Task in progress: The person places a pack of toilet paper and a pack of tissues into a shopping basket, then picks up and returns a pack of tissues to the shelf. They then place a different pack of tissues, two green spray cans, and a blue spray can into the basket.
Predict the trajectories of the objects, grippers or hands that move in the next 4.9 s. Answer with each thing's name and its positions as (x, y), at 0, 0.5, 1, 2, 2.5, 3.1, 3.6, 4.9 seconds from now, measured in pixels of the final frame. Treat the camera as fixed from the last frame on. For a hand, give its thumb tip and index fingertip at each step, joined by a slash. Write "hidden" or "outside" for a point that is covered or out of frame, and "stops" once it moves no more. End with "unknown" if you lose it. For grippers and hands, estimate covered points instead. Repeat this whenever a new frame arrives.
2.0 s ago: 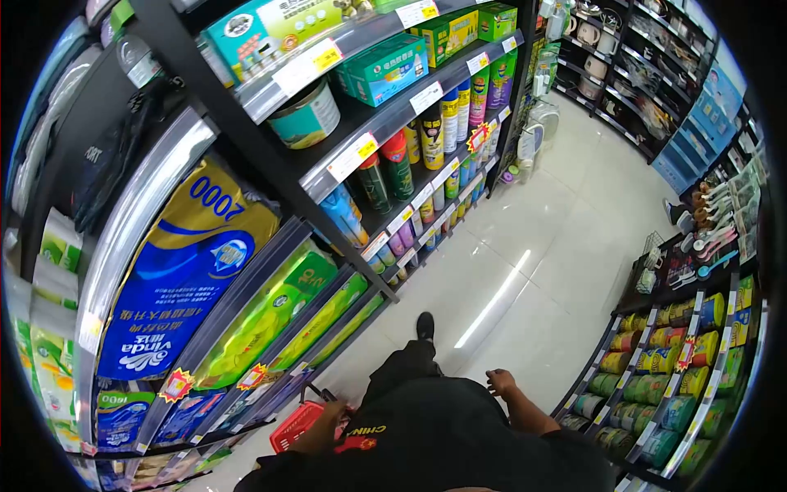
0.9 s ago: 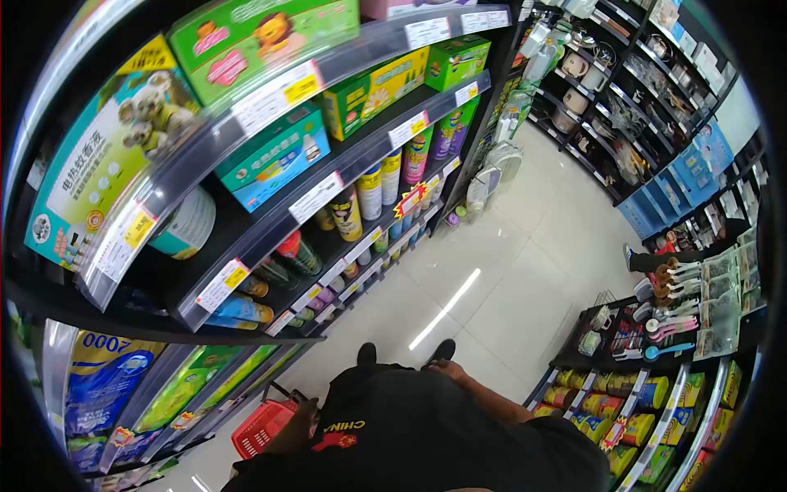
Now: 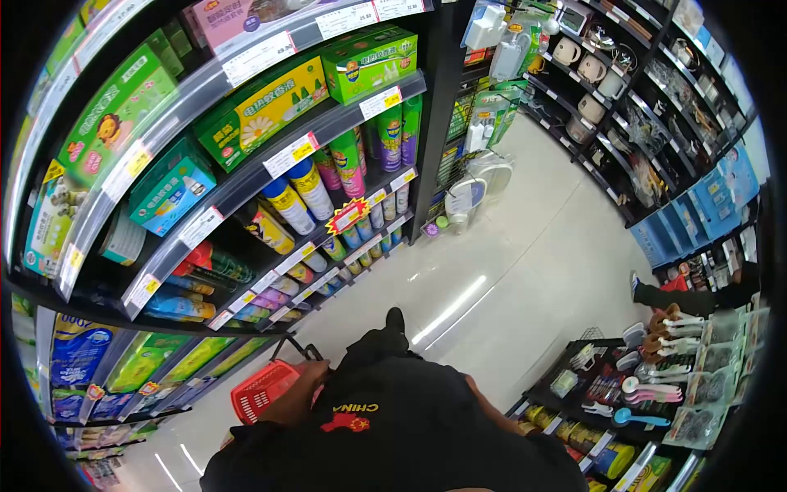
red wheeled shopping basket: (267, 392) (276, 384) (298, 375) (351, 327) (340, 334) (338, 336) hidden (337, 336)
left hand: (328, 359)/(328, 367) (344, 326)/(342, 332) (356, 296)/(359, 300) (423, 262)/(415, 267) (421, 285)/(412, 291) (425, 288)/(414, 297) unknown
right hand: (450, 376)/(448, 378) (483, 293)/(481, 296) (436, 192)/(431, 191) (456, 237)/(453, 241) (415, 160)/(409, 151) (404, 129)/(404, 102) (392, 124)/(394, 102) (395, 141)/(394, 108)

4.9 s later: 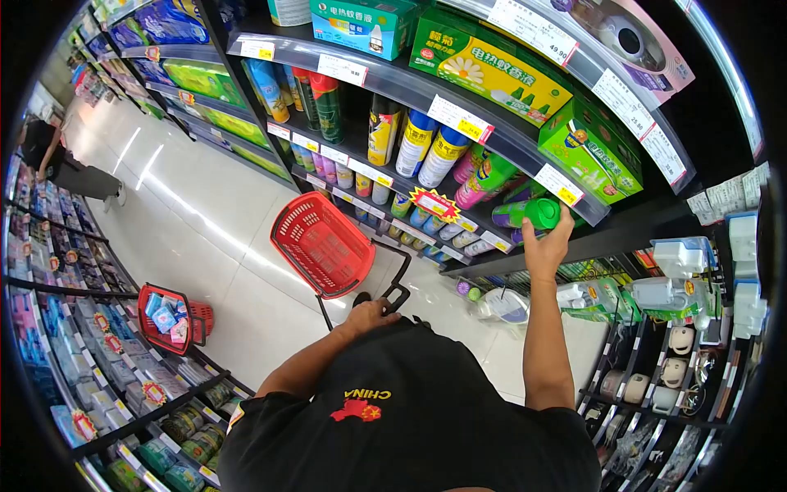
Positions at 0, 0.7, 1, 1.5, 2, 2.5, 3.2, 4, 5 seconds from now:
green and purple spray can: (525, 214) (486, 245) (409, 274) (350, 275) (340, 279) (345, 271) stops
left hand: (399, 316)/(385, 310) (414, 270)/(422, 278) (399, 258)/(424, 266) (348, 267)/(361, 274) (341, 274)/(347, 282) (347, 269)/(339, 279) (344, 262)/(339, 273) (371, 212)/(372, 213) (523, 188)/(508, 165)
right hand: (529, 220)/(561, 203) (481, 268)/(512, 241) (409, 313)/(422, 277) (475, 240)/(490, 217) (472, 231)/(491, 213) (477, 236)/(491, 218) (475, 237)/(499, 224) (471, 234)/(492, 213) (484, 248)/(498, 221)

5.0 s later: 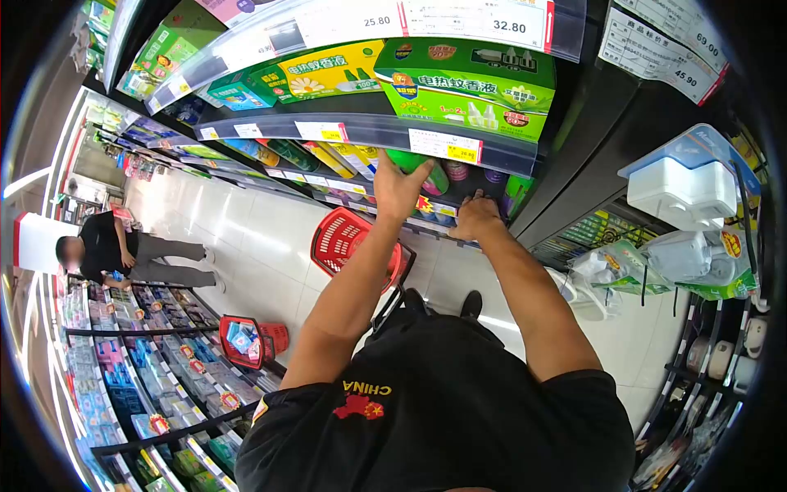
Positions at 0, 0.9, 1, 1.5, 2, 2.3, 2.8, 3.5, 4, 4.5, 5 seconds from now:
green and pink spray can: (417, 167) (301, 274) (303, 279) (302, 267) (320, 257) (337, 259) (356, 268) (369, 271) (369, 281) stops
left hand: (430, 162)/(405, 144) (281, 270)/(274, 273) (281, 275)/(273, 279) (293, 258)/(284, 263) (316, 250)/(303, 250) (333, 255)/(322, 251) (353, 266)/(343, 261) (365, 273)/(358, 263) (359, 278)/(350, 271) (366, 299)/(363, 297) (379, 303)/(376, 304)
right hand: (453, 234)/(472, 198) (446, 232)/(461, 195) (442, 231)/(460, 195) (439, 229)/(458, 193) (442, 229)/(460, 193) (440, 227)/(460, 193) (443, 222)/(463, 205) (438, 218)/(462, 213) (426, 217)/(447, 198) (424, 216)/(457, 186) (403, 207)/(419, 179)

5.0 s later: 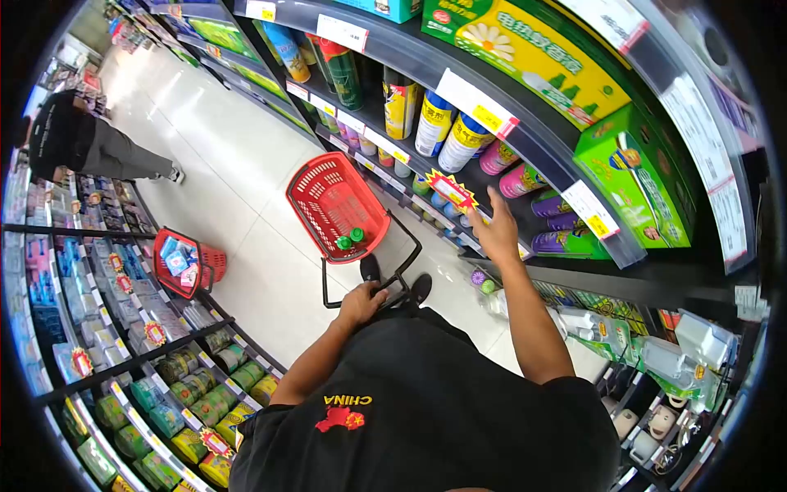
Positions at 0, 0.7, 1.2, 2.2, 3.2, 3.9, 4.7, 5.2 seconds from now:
blue-capped spray can: (465, 143) (460, 143) (454, 151) (314, 269) (319, 246) (335, 221) (342, 216) (342, 223)
left hand: (386, 291)/(376, 287) (356, 289)/(349, 285) (332, 287)/(328, 284) (309, 263)/(328, 264) (316, 243)/(326, 247) (339, 214)/(328, 223) (346, 213)/(337, 214) (330, 227)/(323, 230)
right hand: (471, 213)/(493, 189) (460, 123)/(506, 110) (445, 155)/(482, 133) (323, 311)/(309, 277) (471, 229)/(490, 194) (469, 230)/(490, 204) (481, 236)/(497, 203) (463, 224)/(481, 188)

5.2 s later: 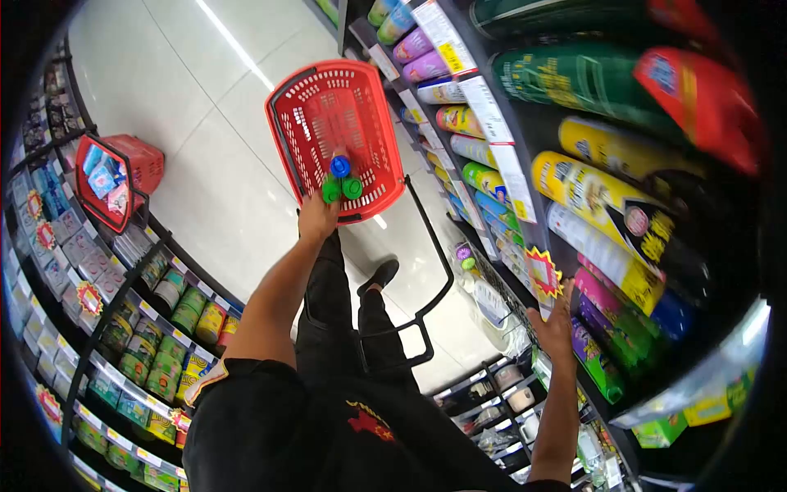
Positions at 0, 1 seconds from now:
red wheeled shopping basket: (334, 139) (354, 187)
left hand: (337, 200)/(322, 195) (386, 327)/(370, 315)
right hand: (532, 312)/(568, 281) (478, 336)/(494, 308)

